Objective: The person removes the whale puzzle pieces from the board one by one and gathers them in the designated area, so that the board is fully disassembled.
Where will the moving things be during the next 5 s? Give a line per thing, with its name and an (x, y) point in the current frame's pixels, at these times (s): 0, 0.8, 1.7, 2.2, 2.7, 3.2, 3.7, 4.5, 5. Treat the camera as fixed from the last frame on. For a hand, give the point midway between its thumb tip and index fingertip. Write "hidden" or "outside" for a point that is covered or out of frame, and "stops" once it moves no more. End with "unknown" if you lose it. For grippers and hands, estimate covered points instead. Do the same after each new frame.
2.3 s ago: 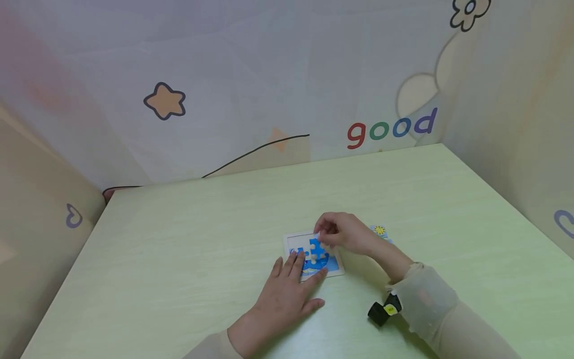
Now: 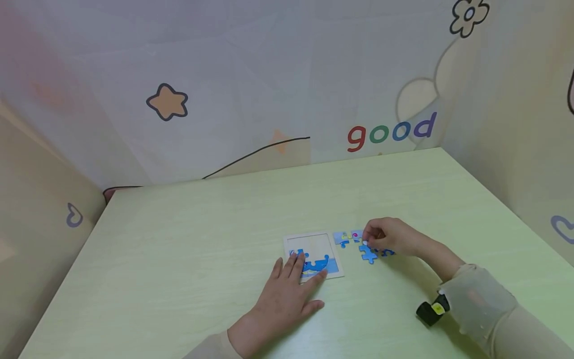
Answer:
blue whale head puzzle piece: (298, 255) (298, 255) (298, 255) (298, 255) (299, 258) (298, 257) (299, 258) (319, 242) (338, 244)
right hand: (363, 238) (351, 232) (321, 236) (309, 245) (307, 248) (307, 248) (304, 248) (322, 233) (340, 234)

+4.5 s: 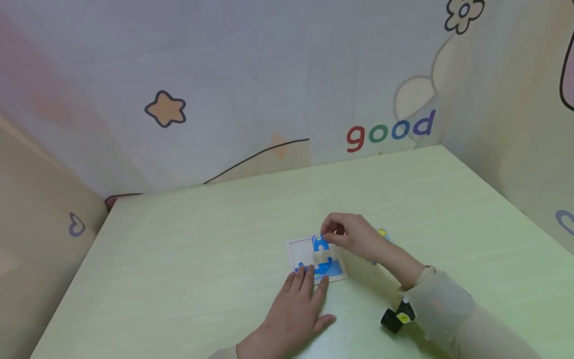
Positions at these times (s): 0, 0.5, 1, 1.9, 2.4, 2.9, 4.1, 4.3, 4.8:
blue whale head puzzle piece: (320, 243) (340, 245) (353, 255) (351, 261) stops
right hand: (324, 234) (341, 235) (351, 241) (350, 246) (346, 242) (332, 252) stops

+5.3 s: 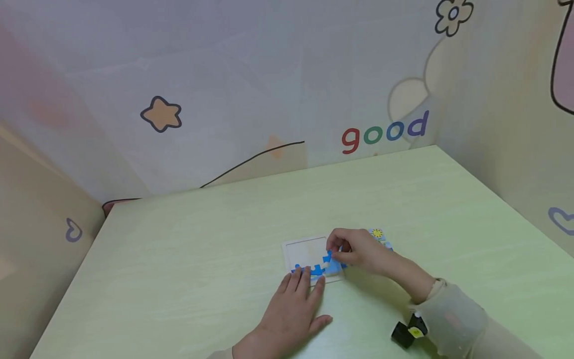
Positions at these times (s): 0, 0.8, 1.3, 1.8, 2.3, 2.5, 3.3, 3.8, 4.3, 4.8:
whale tail corner puzzle piece: (333, 263) (354, 253) (370, 255) (383, 260) (394, 264) (395, 265) stops
right hand: (331, 250) (349, 240) (364, 240) (376, 245) (385, 250) (386, 251) (383, 250) (363, 243) (345, 246) (329, 254)

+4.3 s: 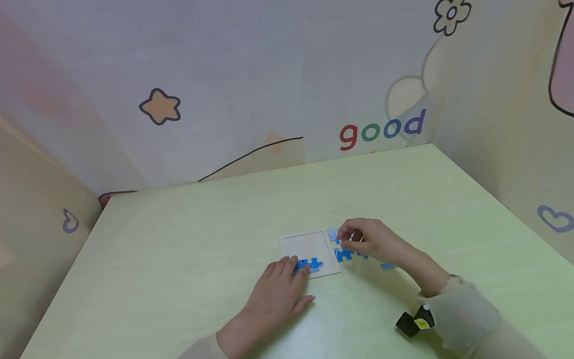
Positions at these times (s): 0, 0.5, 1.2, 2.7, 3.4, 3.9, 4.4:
whale belly edge puzzle piece: (313, 265) (313, 265) (312, 266) (320, 255) (345, 253) (359, 260) (367, 266)
right hand: (341, 240) (326, 249) (317, 256) (325, 244) (348, 241) (360, 247) (367, 253)

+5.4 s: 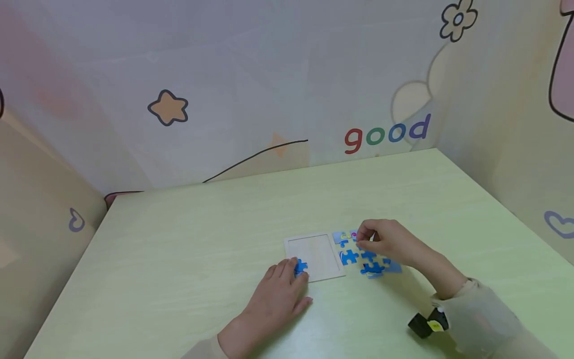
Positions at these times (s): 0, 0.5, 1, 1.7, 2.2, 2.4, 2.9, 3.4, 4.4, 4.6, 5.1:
whale chin corner puzzle piece: (301, 267) (301, 267) (301, 267) (300, 269) (299, 268) (301, 268) (306, 264) (322, 259) (347, 262) (350, 263) (355, 267)
left hand: (311, 278) (303, 271) (299, 268) stops
right hand: (355, 241) (336, 243) (316, 253) (303, 259) (303, 259) (305, 257) (309, 249) (324, 245) (346, 248) (349, 250) (352, 252)

